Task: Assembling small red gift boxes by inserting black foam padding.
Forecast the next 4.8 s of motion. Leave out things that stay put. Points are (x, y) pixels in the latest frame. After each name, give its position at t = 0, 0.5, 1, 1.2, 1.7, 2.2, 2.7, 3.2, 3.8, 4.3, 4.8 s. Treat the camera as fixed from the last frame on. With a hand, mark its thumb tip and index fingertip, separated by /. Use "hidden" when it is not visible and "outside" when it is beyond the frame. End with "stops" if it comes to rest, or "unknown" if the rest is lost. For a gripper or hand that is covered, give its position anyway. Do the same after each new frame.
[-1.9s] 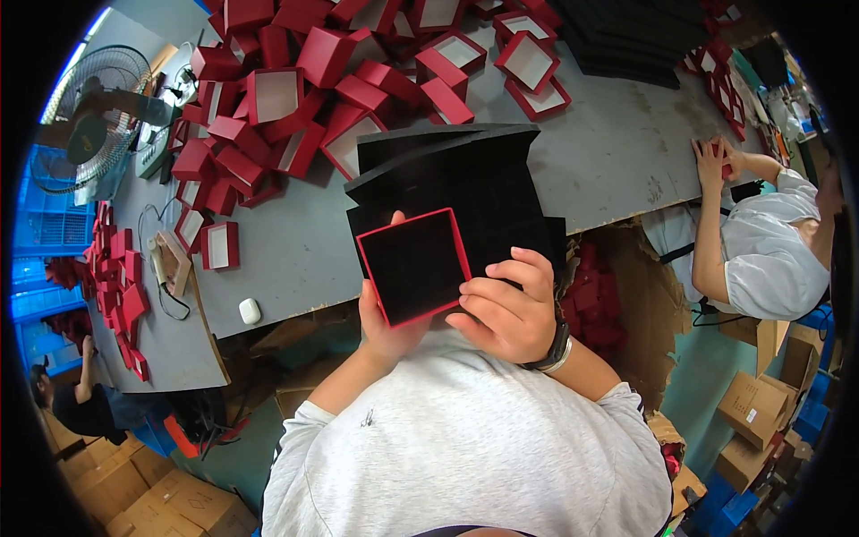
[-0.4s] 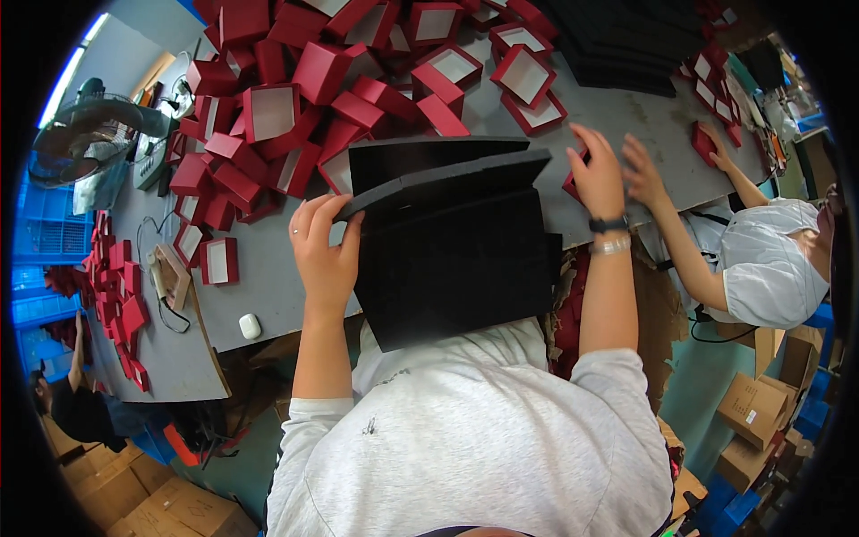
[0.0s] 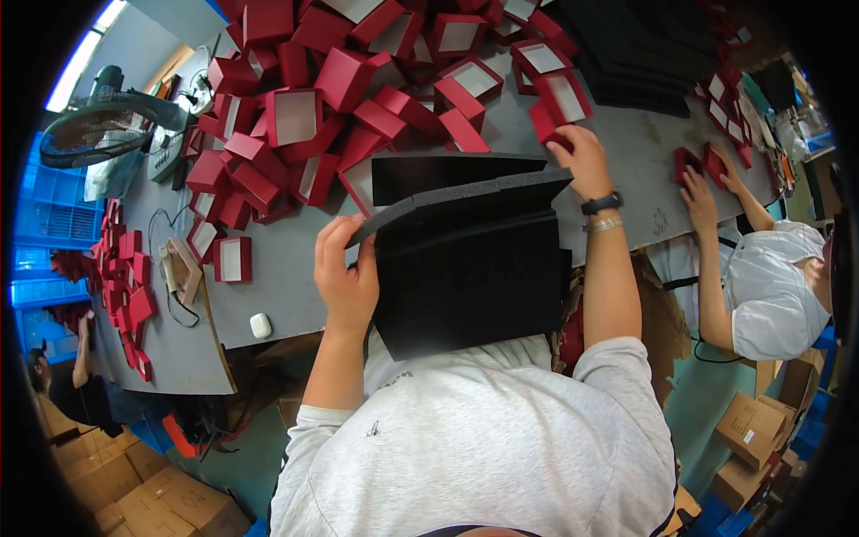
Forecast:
open red gift box: (546, 124) (468, 243) (462, 233) (448, 209) (448, 209) (459, 225) (468, 239) (467, 239) (466, 239) (472, 244) (474, 244)
shallow red gift box: (564, 97) (621, 147) (621, 147) (621, 147) (621, 147) (621, 147) hidden hidden hidden hidden hidden
black foam strip: (456, 199) (438, 171) (386, 181) (483, 234) (606, 233) (568, 219) (579, 219) (576, 226) (566, 329) (502, 332) (513, 330)
black foam square: hidden hidden hidden hidden (398, 263) (470, 225) (476, 241) (469, 239) (469, 237) (475, 241) (477, 244)
left hand: (366, 235)/(356, 221) (369, 207)/(358, 197) (295, 210)/(295, 194) (381, 261)/(374, 242) (380, 245)/(363, 218) (476, 254)/(454, 188) (481, 280)/(477, 227) (461, 278)/(458, 266) (467, 281)/(481, 267) (463, 287)/(486, 270) (478, 288)/(492, 266)
right hand: (552, 146)/(555, 133) (472, 294)/(469, 287) (449, 297)/(452, 265) (486, 311)/(490, 245) (603, 230)/(610, 211) (561, 225)/(562, 207) (574, 223)/(569, 206) (572, 227)/(571, 213) (548, 325)/(543, 302) (514, 318)/(511, 300) (517, 316)/(514, 295)

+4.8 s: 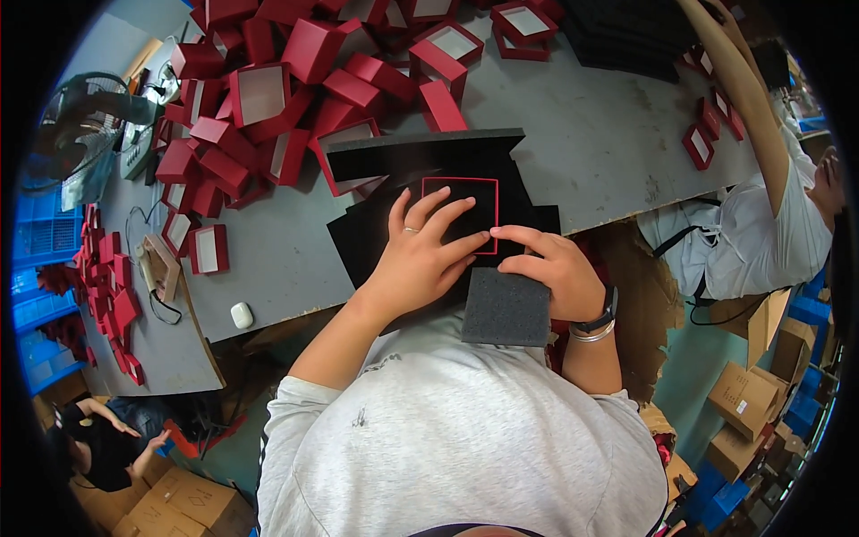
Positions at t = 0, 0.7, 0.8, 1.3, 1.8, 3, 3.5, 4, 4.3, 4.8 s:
open red gift box: (460, 215) (459, 217) (461, 217) (465, 222) (457, 222) (645, 162) (645, 162) hidden hidden hidden
open red gift box: (283, 154) (283, 154) (283, 154) (283, 154) (283, 154) (271, 163) (406, 264) (403, 265) (400, 265) (421, 260)
black foam strip: (506, 307) (499, 311) (502, 308) (502, 309) (488, 307) (528, 214) (492, 220) (434, 237) (442, 224) (541, 202)
black foam square: (463, 215) (464, 211) (468, 210) (478, 226) (458, 222) (647, 160) hidden hidden hidden hidden
black foam square: hidden hidden hidden hidden hidden hidden hidden (416, 271) (418, 263) (431, 250)
left hand: (466, 262)/(480, 238) (468, 256)/(477, 234) (472, 249)/(479, 237) (472, 232)/(475, 229) (219, 266)/(228, 259) (301, 188)/(282, 178) (439, 302)/(426, 296) (443, 291)/(391, 233) (442, 291)/(418, 242) (425, 278)/(415, 242)
right hand: (509, 291)/(505, 269) (507, 288)/(500, 270) (509, 287)/(501, 270) (509, 289)/(502, 274) (501, 286)/(490, 272) (525, 215)/(530, 190) (493, 220)/(494, 198) (444, 251)/(452, 231) (446, 248)/(460, 223) (512, 220)/(491, 215)

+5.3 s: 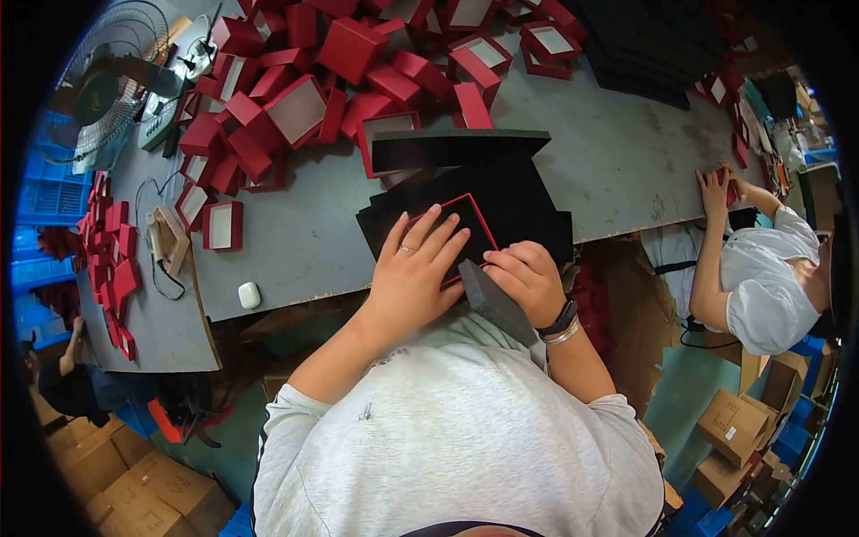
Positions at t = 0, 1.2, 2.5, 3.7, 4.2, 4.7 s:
open red gift box: (451, 242) (613, 150) hidden hidden hidden hidden
open red gift box: (297, 111) (318, 167) (457, 256) (452, 253) (454, 252) (611, 158)
black foam strip: (497, 303) (525, 299) (457, 254) (452, 253) (453, 251) (611, 157)
black foam square: (456, 239) (614, 149) hidden hidden hidden hidden
left hand: (451, 281)/(466, 234) (312, 226)/(307, 223) (458, 293)/(432, 227) (445, 292)/(438, 230) (442, 295)/(431, 224) (324, 221)/(313, 211)
right hand: (496, 285)/(488, 265) (493, 309)/(493, 250) (465, 270)/(480, 227) (465, 294)/(472, 258) (496, 289)/(487, 279) (595, 199)/(599, 181)

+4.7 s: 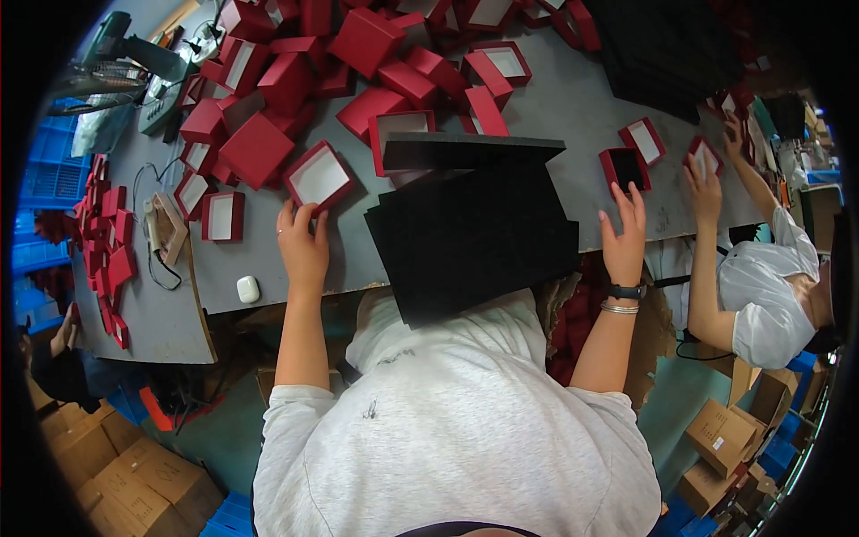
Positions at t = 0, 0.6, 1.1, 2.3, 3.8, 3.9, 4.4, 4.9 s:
open red gift box: (319, 179) (475, 256) (475, 256) (471, 255) (595, 187) (591, 173) stops
open red gift box: (403, 138) (403, 138) (403, 138) (403, 138) (403, 138) (403, 138) (400, 139) (467, 216)
black foam strip: (472, 150) (488, 117) (303, 211) (307, 230) (307, 230) (313, 229) (278, 206) (361, 263)
black foam square: hidden hidden (575, 289) (468, 255) (601, 185) (594, 172) stops
left hand: (328, 217)/(317, 207) (440, 286)/(388, 221) (271, 235)/(263, 219) (456, 288)/(453, 203) (353, 262)/(319, 184) (325, 267)/(300, 196) (323, 243)/(276, 199) (395, 297)/(325, 225)
right hand: (604, 209)/(609, 192) (551, 148)/(548, 127) (563, 264)/(564, 240) (465, 309)/(466, 265) (606, 229)/(609, 215) (614, 214)/(620, 190) (390, 171)/(395, 154) (466, 262)/(459, 246)

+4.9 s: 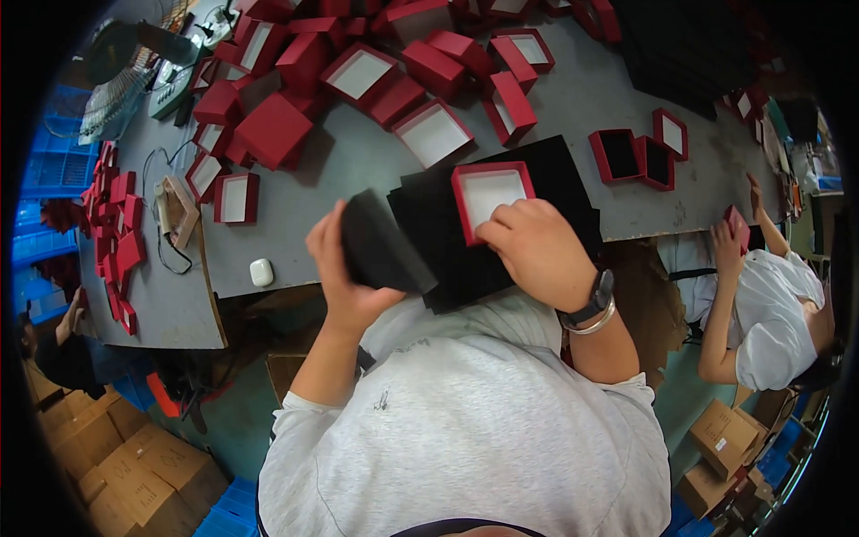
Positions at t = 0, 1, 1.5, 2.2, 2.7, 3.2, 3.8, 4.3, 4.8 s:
open red gift box: (493, 199) (474, 214) (473, 220) (474, 219) (478, 219) (475, 215) (474, 213) (597, 144) (672, 175)
black foam strip: (383, 244) (365, 223) (357, 229) (357, 229) (357, 229) (357, 229) (357, 229) (357, 229) (348, 221)
black foam square: hidden (503, 203) (473, 221) (474, 220) (479, 219) (476, 215) (475, 213) (601, 143) (675, 175)
left hand: (415, 280)/(346, 205) (368, 188)/(345, 169) (464, 269)/(442, 173) (463, 259)/(458, 204) (463, 255)/(466, 248) (462, 258)/(459, 249) (462, 261)/(457, 252) (412, 236)/(370, 177) (375, 241)/(325, 196)
right hand: (489, 246)/(483, 229) (510, 203)/(534, 156) (491, 212)/(501, 187) (498, 247)/(502, 219) (493, 255)/(500, 244) (503, 256)/(508, 247) (502, 246)/(508, 233) (599, 187)/(610, 180) (460, 121)/(456, 112)

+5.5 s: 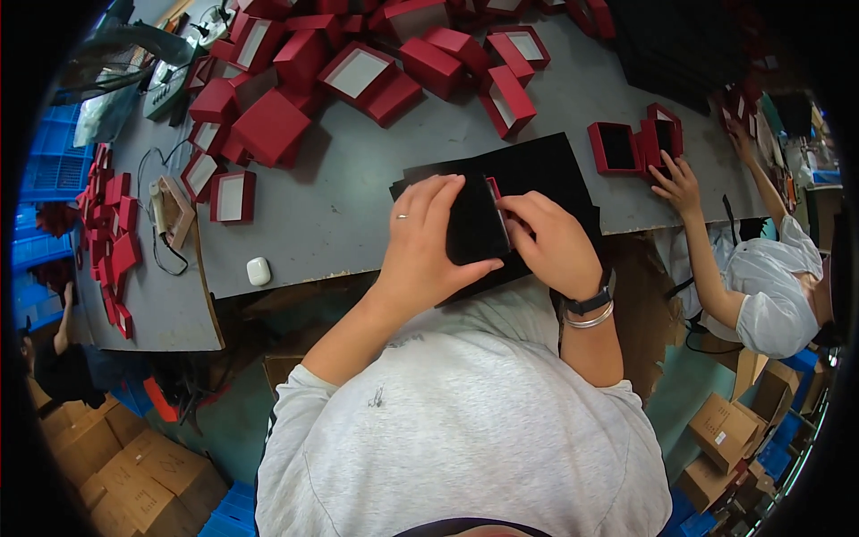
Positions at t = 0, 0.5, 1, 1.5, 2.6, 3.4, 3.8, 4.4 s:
open red gift box: (476, 215) (473, 219) (465, 224) (464, 219) (633, 135) stops
open red gift box: (507, 101) (507, 101) (507, 101) (507, 101) (511, 101) (504, 161) (488, 159) (472, 151)
black foam strip: (474, 220) (476, 224) (466, 223) (464, 218) (634, 134) stops
black foam strip: hidden hidden hidden hidden hidden (442, 217) (333, 199) (326, 194)
left hand: (486, 265)/(460, 178) (500, 259)/(487, 185) (464, 271)/(461, 258) (457, 266)/(458, 216) (442, 232)/(411, 216) (437, 198)/(420, 191) (297, 202)/(295, 184) (340, 221)/(336, 192)
right hand: (515, 220)/(506, 206) (499, 230)/(504, 196) (496, 235)/(503, 198) (478, 266)/(468, 217) (516, 119)/(533, 81) (544, 153)/(553, 126) (517, 160)/(522, 135) (524, 210)/(549, 153)

